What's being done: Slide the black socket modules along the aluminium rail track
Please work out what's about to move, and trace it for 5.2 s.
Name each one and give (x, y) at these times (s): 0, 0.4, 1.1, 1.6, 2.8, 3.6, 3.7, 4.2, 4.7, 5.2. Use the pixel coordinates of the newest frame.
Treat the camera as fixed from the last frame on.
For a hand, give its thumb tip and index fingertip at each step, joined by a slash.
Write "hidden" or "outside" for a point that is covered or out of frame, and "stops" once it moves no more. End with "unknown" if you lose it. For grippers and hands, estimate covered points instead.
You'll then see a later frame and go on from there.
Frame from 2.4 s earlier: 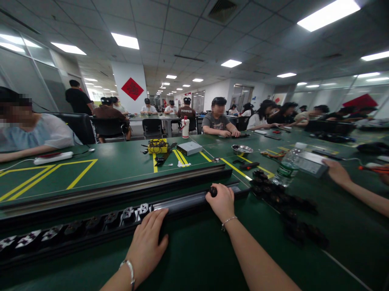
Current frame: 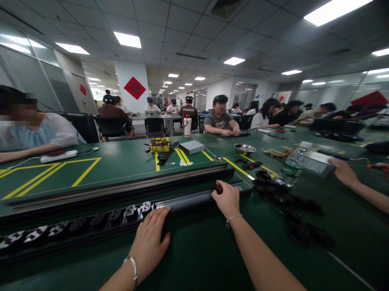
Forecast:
left hand: (164, 230)/(169, 208) (164, 231)/(169, 208) (164, 231)/(170, 208) (163, 231)/(169, 209) (163, 231)/(170, 209) (163, 231)/(170, 208) (163, 231)/(170, 208) (163, 231)/(170, 209) (164, 230)/(170, 207) (177, 215)/(178, 197)

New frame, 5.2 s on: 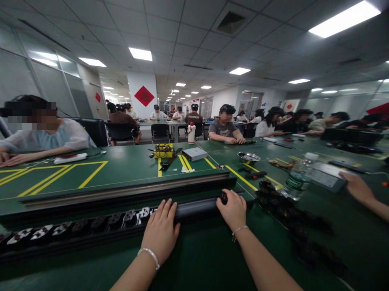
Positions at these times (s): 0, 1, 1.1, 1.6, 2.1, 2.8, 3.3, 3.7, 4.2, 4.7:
black socket module: (224, 197) (224, 198) (224, 198) (225, 197) (226, 197) (228, 197) (230, 197) (233, 196) (237, 196) (238, 196)
left hand: (175, 223)/(177, 204) (175, 223)/(179, 209) (175, 223)/(179, 209) (174, 224)/(179, 210) (174, 224)/(178, 210) (173, 225)/(178, 211) (173, 224)/(178, 212) (173, 224)/(178, 213) (173, 225)/(177, 215) (174, 224)/(177, 217)
right hand: (220, 199)/(222, 191) (221, 198)/(222, 193) (221, 198)/(222, 193) (222, 198)/(223, 194) (223, 198)/(224, 193) (225, 198)/(226, 194) (227, 198)/(228, 192) (229, 197)/(231, 192) (233, 196)/(235, 191) (234, 196)/(237, 191)

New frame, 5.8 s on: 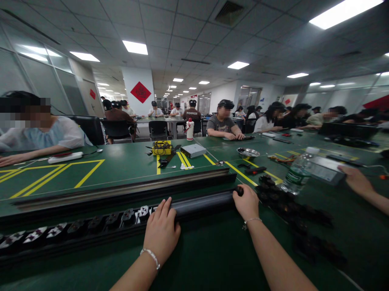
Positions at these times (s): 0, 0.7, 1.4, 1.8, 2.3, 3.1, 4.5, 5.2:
black socket module: (239, 191) (241, 190) (243, 190) (243, 190) (244, 190) (246, 190) (250, 190) (253, 191)
right hand: (236, 191)/(237, 186) (238, 191)/(240, 184) (239, 190)/(242, 184) (240, 190)/(242, 184) (241, 190)/(246, 185) (242, 190)/(248, 187) (245, 189)/(249, 188) (248, 189)/(252, 187)

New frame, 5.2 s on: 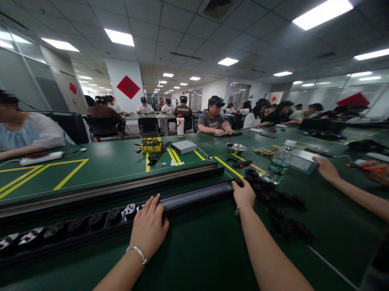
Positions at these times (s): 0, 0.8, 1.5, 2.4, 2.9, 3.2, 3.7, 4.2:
black socket module: (239, 183) (242, 183) (245, 183) (249, 183) (250, 184) hidden hidden hidden
left hand: (163, 217)/(164, 212) (163, 217)/(164, 212) (163, 217)/(164, 212) (163, 217)/(164, 212) (164, 217)/(164, 212) (163, 217)/(165, 208) (163, 218)/(165, 208) (165, 212)/(166, 202)
right hand: (234, 181)/(239, 180) (238, 181)/(243, 180) (240, 181)/(246, 181) (247, 186)/(251, 180) (249, 190)/(249, 182) (251, 189)/(248, 187) (259, 191)/(258, 188) (204, 190)/(201, 182)

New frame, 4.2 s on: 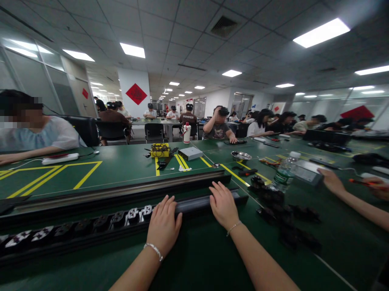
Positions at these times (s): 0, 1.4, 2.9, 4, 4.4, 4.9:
left hand: (178, 214)/(179, 206) (142, 214)/(145, 210) (144, 215)/(145, 214) stops
right hand: (214, 196)/(210, 188) (160, 231)/(152, 218) (161, 231)/(154, 218) (162, 230)/(154, 218) stops

